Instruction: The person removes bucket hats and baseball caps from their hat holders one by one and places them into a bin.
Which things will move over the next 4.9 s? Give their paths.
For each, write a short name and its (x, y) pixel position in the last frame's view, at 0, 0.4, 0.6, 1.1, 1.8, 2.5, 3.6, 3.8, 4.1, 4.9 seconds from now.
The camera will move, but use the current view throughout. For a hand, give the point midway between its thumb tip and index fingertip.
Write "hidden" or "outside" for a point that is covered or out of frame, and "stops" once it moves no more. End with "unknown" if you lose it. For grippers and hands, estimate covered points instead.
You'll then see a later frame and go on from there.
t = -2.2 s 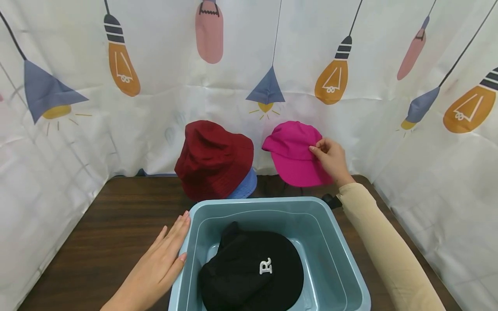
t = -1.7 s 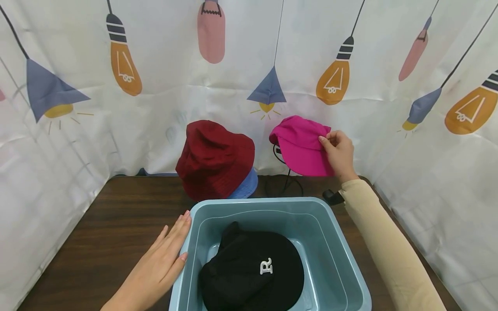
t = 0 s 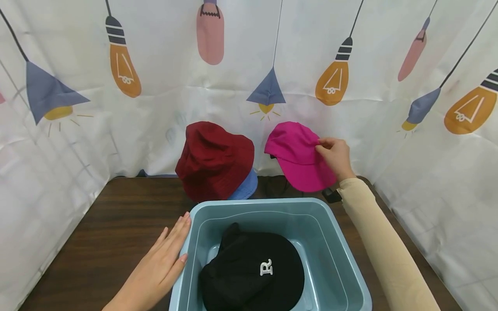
pink baseball cap: (298, 156) (296, 156) (296, 156) (304, 143) (320, 132) (329, 131) (346, 135) (344, 137) (335, 156) (284, 227)
right hand: (311, 143) (308, 145) (310, 143) (323, 128) (343, 113) (358, 109) (386, 107) (387, 109) (375, 122) (307, 184)

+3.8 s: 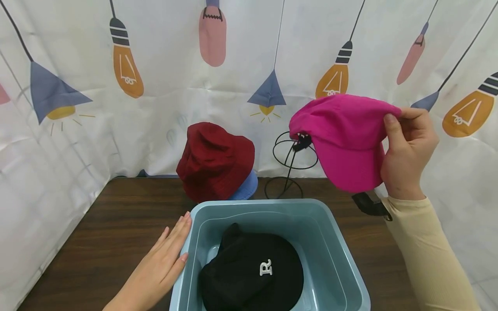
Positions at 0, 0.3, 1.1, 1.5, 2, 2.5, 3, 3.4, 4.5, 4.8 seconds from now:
pink baseball cap: (344, 138) (335, 157) (285, 226) (265, 254) (253, 258) (250, 261) (248, 264) (243, 265) stops
right hand: (386, 111) (374, 124) (308, 184) (274, 214) (265, 225) unknown

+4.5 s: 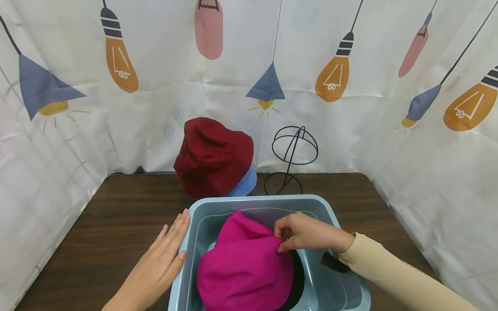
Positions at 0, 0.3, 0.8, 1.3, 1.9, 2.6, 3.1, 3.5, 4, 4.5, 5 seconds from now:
right hand: (273, 251) (266, 252) (252, 251) (246, 255) (244, 257) (244, 253) (244, 251) (241, 248) (237, 244) (235, 232) (235, 216)

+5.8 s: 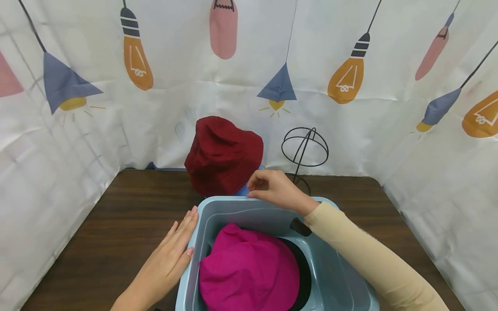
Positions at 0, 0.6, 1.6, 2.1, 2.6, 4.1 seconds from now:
right hand: (240, 194) (235, 177) (228, 150) (226, 142) (217, 138) (218, 123)

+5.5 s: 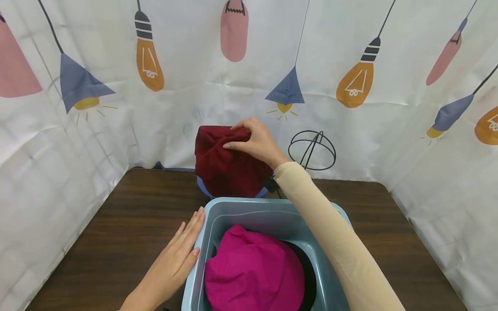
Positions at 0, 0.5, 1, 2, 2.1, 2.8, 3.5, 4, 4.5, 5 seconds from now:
dark red bucket hat: (231, 161) (229, 161) (230, 161) (232, 160) (235, 157) (250, 162) (261, 173) (259, 183) (258, 193) (264, 201)
right hand: (221, 138) (226, 137) (223, 133) (228, 133) (233, 131) (253, 142) (271, 169) (281, 194) (282, 222) (280, 236)

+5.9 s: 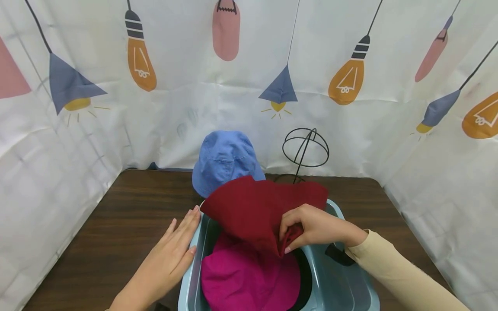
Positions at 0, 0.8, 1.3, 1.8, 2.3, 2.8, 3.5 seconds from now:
dark red bucket hat: (261, 213) (263, 236) (263, 246) (263, 251) (262, 258) (263, 260) (260, 265)
right hand: (277, 252) (278, 277) (280, 284) (281, 289) (278, 284) (248, 264) (239, 267)

